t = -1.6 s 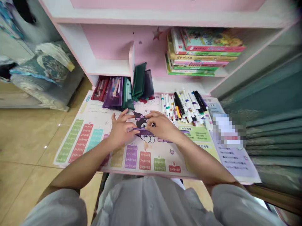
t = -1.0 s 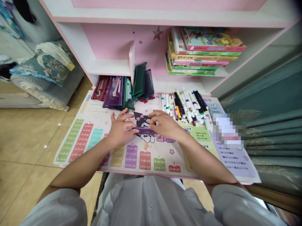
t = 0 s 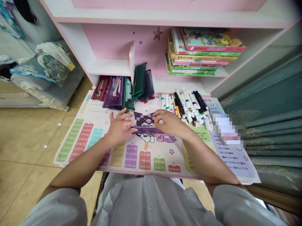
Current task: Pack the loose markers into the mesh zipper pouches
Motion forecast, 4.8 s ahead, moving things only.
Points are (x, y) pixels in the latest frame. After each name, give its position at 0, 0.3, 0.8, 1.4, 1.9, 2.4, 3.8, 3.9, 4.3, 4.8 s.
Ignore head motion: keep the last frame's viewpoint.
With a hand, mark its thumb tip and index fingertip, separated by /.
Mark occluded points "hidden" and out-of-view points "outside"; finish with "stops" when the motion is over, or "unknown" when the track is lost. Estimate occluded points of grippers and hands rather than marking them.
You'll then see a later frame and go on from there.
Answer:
purple mesh zipper pouch: (145, 130) (146, 129) (147, 128) (147, 127) (147, 127) (147, 126) (148, 124) stops
left hand: (136, 129)/(134, 130) (136, 129)/(134, 130) (133, 127)/(131, 129) (131, 127)/(129, 129) (130, 127)/(128, 128) (129, 126)/(128, 128) (127, 125)/(125, 127) stops
right hand: (154, 124)/(156, 128) (155, 124)/(157, 128) (158, 122)/(160, 126) (160, 121)/(161, 126) (163, 121)/(164, 125) (164, 120)/(166, 125) (170, 118)/(172, 122) (170, 118)/(172, 122) (172, 117)/(177, 121) unknown

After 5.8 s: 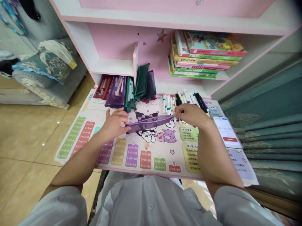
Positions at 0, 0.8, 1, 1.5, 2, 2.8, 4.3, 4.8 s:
purple mesh zipper pouch: (150, 122) (151, 109) (150, 116) (147, 122) (143, 128) stops
left hand: (129, 127)/(126, 129) (137, 127)/(131, 134) (140, 131)/(135, 137) (146, 136)/(139, 140) (137, 124)/(134, 131) (138, 124)/(135, 129) stops
right hand: (175, 114)/(179, 119) (156, 107)/(160, 116) (154, 113)/(156, 120) (151, 118)/(152, 124) (147, 124)/(149, 130) (168, 110)/(171, 109) (146, 134)/(149, 138) (144, 135)/(145, 131)

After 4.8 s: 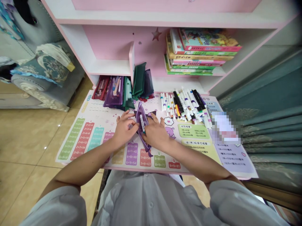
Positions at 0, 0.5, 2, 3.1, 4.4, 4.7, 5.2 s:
white marker with blue band: (161, 102) hidden (144, 119) (142, 125) stops
white marker with purple band: hidden hidden hidden hidden hidden (153, 106) (142, 122)
right hand: (143, 133)/(144, 130) (154, 111)/(154, 113) (148, 129)/(151, 133) (144, 124)/(146, 126) (160, 109)/(161, 108) (155, 117)/(158, 122) (145, 131)/(146, 129)

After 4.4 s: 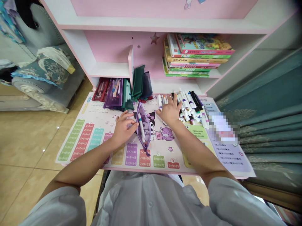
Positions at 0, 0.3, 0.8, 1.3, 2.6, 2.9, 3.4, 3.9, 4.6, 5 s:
white marker with purple band: hidden (152, 107) (142, 123) (143, 123) (143, 126) (143, 126) hidden hidden hidden hidden
white marker with green band: hidden (154, 105) (154, 105) (154, 105) (156, 106) (152, 106) (143, 123) (142, 123) (143, 126) (143, 126)
right hand: (158, 110)/(160, 109) (154, 118)/(156, 122) (144, 132)/(146, 130) (144, 129)/(146, 129) (155, 112)/(158, 111) (153, 116)/(154, 118) (145, 130)/(147, 132) (143, 131)/(145, 129) (150, 110)/(153, 112) (151, 114)/(155, 112)

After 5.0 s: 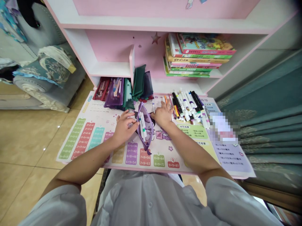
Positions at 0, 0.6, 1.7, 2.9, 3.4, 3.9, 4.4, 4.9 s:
white marker with dark band: (153, 107) (148, 112) (144, 121) (146, 125) hidden hidden hidden hidden
white marker with pale cap: (164, 104) (164, 104) (164, 104) (163, 104) (146, 116) (144, 121) (144, 125) (144, 125)
right hand: (152, 113)/(155, 112) (149, 121)/(151, 124) (145, 128)/(147, 127) (161, 109)/(163, 105) (149, 125)/(152, 128) (145, 127)/(146, 127) (145, 120)/(148, 124) (167, 109)/(167, 108)

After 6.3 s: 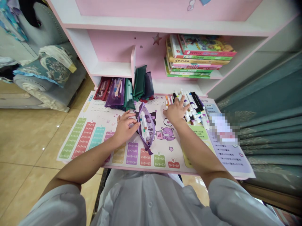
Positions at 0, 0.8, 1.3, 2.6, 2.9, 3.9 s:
white marker with yellow band: (169, 104) (144, 121) (145, 124) stops
right hand: (167, 110)/(169, 108) (143, 125)/(146, 128) (150, 115)/(151, 118) (169, 109)/(170, 106) (172, 109)/(171, 106) (168, 115)/(167, 113)

